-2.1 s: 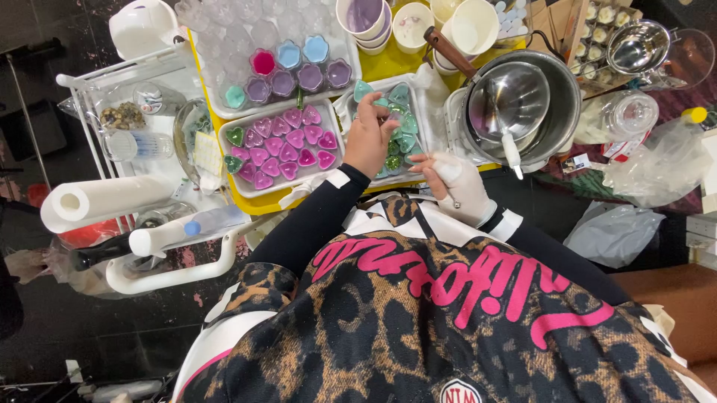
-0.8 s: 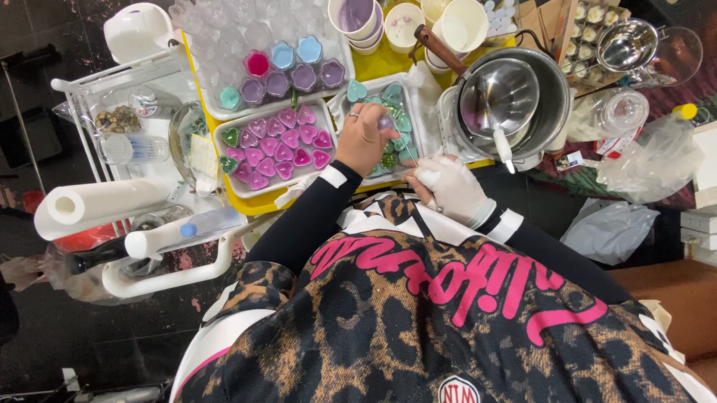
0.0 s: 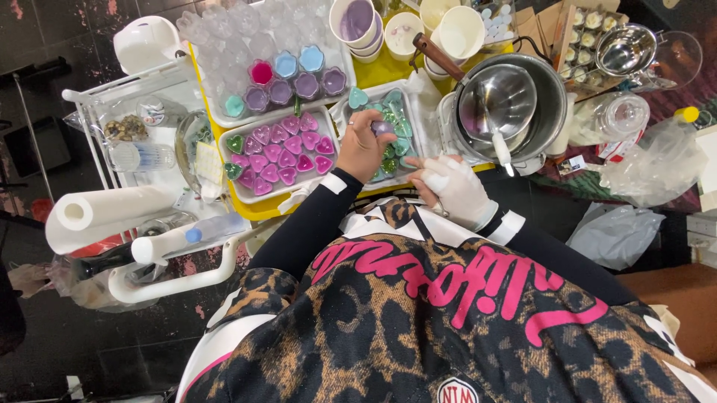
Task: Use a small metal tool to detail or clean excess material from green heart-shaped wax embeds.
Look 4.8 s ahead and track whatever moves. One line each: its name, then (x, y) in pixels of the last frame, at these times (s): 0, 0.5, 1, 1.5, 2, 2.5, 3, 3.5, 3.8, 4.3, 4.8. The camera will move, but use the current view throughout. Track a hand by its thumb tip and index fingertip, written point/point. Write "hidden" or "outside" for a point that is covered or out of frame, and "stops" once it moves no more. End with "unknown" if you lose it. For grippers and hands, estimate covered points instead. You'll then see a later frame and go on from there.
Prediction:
thin metal tool with ball end: (420, 170) (414, 153) (405, 146) (422, 148) (420, 158) (406, 153) (395, 142) (396, 144) (393, 144) (387, 136) (367, 144)
green glitter wax heart: (382, 129) (384, 133) (381, 142) (389, 144) (390, 143) (354, 149) (246, 127) (255, 67) (264, 70) (274, 74) (274, 74)
left hand: (396, 134)/(374, 114) (377, 121)/(361, 104) (367, 124)/(378, 126) (396, 166)/(377, 124) (391, 162)/(378, 116) (357, 165)/(342, 134) (259, 137)/(232, 117) (267, 80)/(242, 58) (271, 84)/(251, 63) (210, 120)/(190, 109) (244, 176)/(204, 171)
right hand: (415, 184)/(410, 179) (404, 153)/(400, 138) (387, 149)/(390, 136) (399, 143)/(395, 143) (397, 160)/(393, 159) (391, 157)/(386, 156) (387, 144)/(380, 156) (391, 144)/(380, 153) (389, 144)/(379, 153) (384, 136)/(375, 146) (363, 149)/(360, 158)

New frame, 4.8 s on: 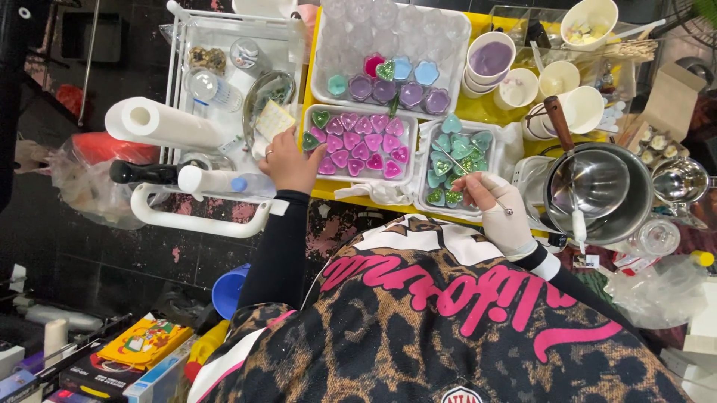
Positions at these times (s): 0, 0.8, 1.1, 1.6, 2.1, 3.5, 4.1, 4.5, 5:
thin metal tool with ball end: (474, 179) (497, 193) (509, 204) (509, 202) (498, 192) (502, 204) (507, 201) (485, 150) (490, 163)
green glitter wax heart: (309, 141) (347, 81) (373, 68) (372, 66) (362, 66) (364, 70) (369, 62) (433, 138) (481, 188)
left hand: (325, 149)/(292, 128) (356, 99)/(344, 45) (375, 83)/(376, 31) (378, 87)/(372, 31) (327, 108)/(312, 79) (365, 77)/(351, 67) (371, 71)/(362, 61) (424, 155)/(420, 144) (476, 218)/(473, 186)
right hand: (470, 182)/(458, 188) (495, 194)/(480, 200) (509, 204)/(492, 207) (508, 203)/(491, 207) (498, 192)/(481, 198) (501, 205)/(484, 207) (518, 202)/(487, 206) (483, 181)/(484, 177) (488, 210)/(502, 190)

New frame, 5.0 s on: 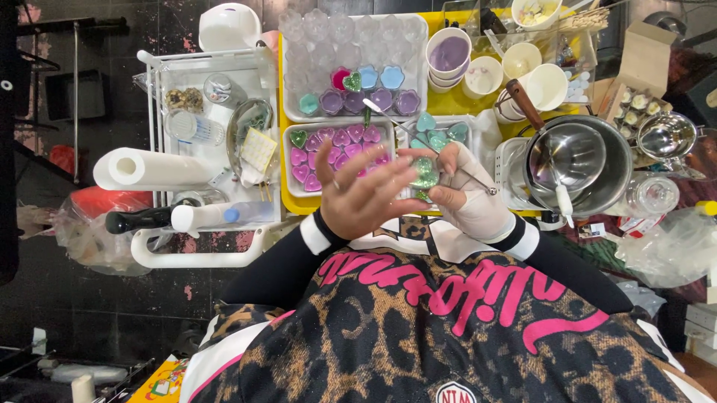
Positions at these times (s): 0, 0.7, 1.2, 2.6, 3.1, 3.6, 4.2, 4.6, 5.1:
thin metal tool with ball end: (429, 146) (434, 172) (469, 160) (455, 164) (457, 164) (456, 164) (448, 164) (459, 171) (476, 171)
green glitter wax heart: (423, 172) (422, 196) (331, 104) (327, 94) (328, 94) (324, 89) stops
left hand: (425, 202)/(413, 172) (414, 216)/(428, 180) (350, 123)/(326, 99) (347, 112)/(322, 92) (348, 113)/(320, 88) (321, 123)/(288, 101) (293, 143)/(273, 130) (287, 143)/(272, 126) (294, 127)/(282, 112)
right hand: (436, 192)/(447, 170) (432, 212)/(451, 193) (468, 198)/(483, 181) (455, 203)/(469, 191) (455, 203)/(469, 194) (454, 194)/(465, 189) (454, 187)/(459, 189) (463, 191)/(465, 195) (485, 186)/(478, 194)

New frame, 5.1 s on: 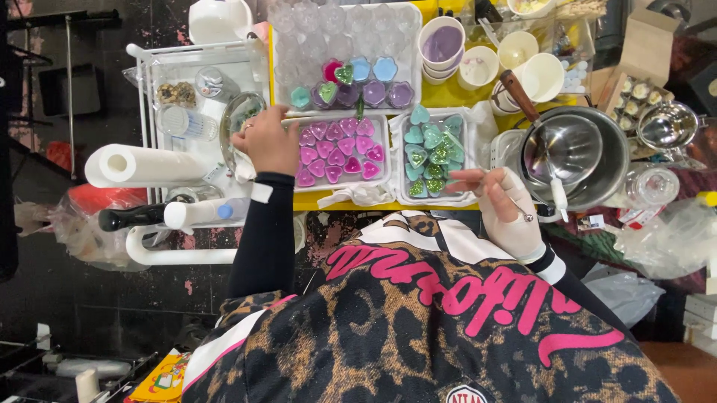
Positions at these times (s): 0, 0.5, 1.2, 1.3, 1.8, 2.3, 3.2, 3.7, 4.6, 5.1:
thin metal tool with ball end: (482, 171) (509, 192) (492, 182) (492, 182) (490, 183) (491, 184) (495, 187) (487, 201) (492, 198) (477, 199)
left hand: (297, 128)/(285, 113) (422, 187)/(416, 165) (412, 171)/(400, 141) (412, 171)/(400, 142) (435, 169)/(433, 137) (431, 171)/(436, 144) (439, 173)/(430, 138) (446, 177)/(433, 146) stops
right hand: (491, 187)/(484, 194) (509, 204)/(502, 205) (495, 204)/(491, 208) (494, 204)/(490, 208) (492, 207)/(489, 209) (494, 211)/(491, 211) (526, 201)/(493, 211) (505, 217)/(475, 223) (495, 217)/(478, 220) (472, 217)/(465, 222)

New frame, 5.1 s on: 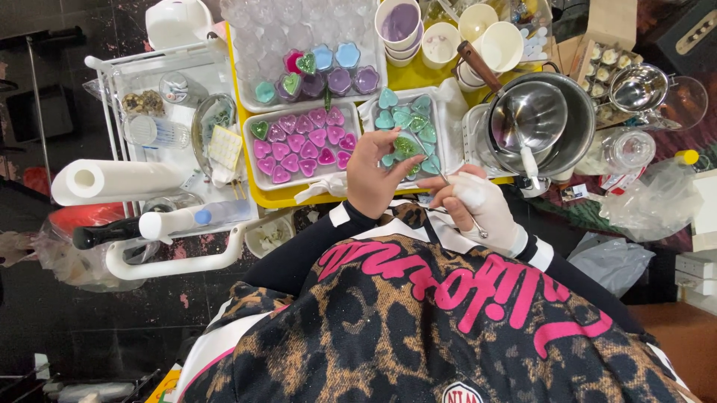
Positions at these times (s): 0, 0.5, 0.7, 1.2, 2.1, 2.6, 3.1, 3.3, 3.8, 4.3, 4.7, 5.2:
thin metal tool with ball end: (446, 181) (454, 181) (455, 180) (447, 180) (480, 162) (479, 166) (476, 181) (468, 184) (470, 181) (449, 179) (451, 182) (454, 183)
green glitter wax heart: (406, 147) (407, 146) (408, 146) (409, 148) (409, 152) (405, 162) (407, 151) stops
left hand: (418, 160)/(395, 136) (417, 159)/(398, 134) (419, 159)/(399, 134) (418, 161)/(398, 138) (416, 166)/(410, 131) (405, 182)/(416, 136) (403, 165)/(410, 138) stops
right hand: (442, 201)/(438, 206) (450, 197)/(443, 203) (450, 198)/(442, 203) (441, 200)/(437, 202) (483, 174)/(465, 180) (504, 187)/(472, 192) (491, 194)/(463, 201) (479, 195)/(461, 208) (478, 197)/(459, 205) (462, 202)/(449, 210) (455, 202)/(447, 208) (464, 199)/(450, 201)

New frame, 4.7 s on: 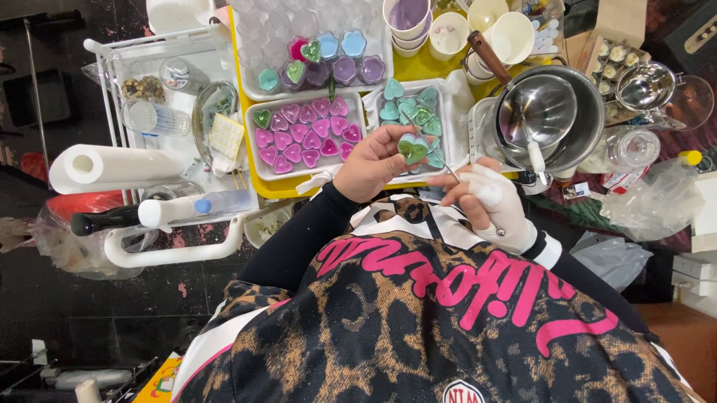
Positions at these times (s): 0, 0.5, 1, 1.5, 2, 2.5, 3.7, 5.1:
left hand: (405, 157)/(416, 131) (404, 157)/(413, 130) (405, 158)/(413, 129) (404, 156)/(415, 129) (405, 153)/(417, 126) (405, 154)/(417, 126) (409, 155)/(416, 129) (397, 143)/(429, 130)

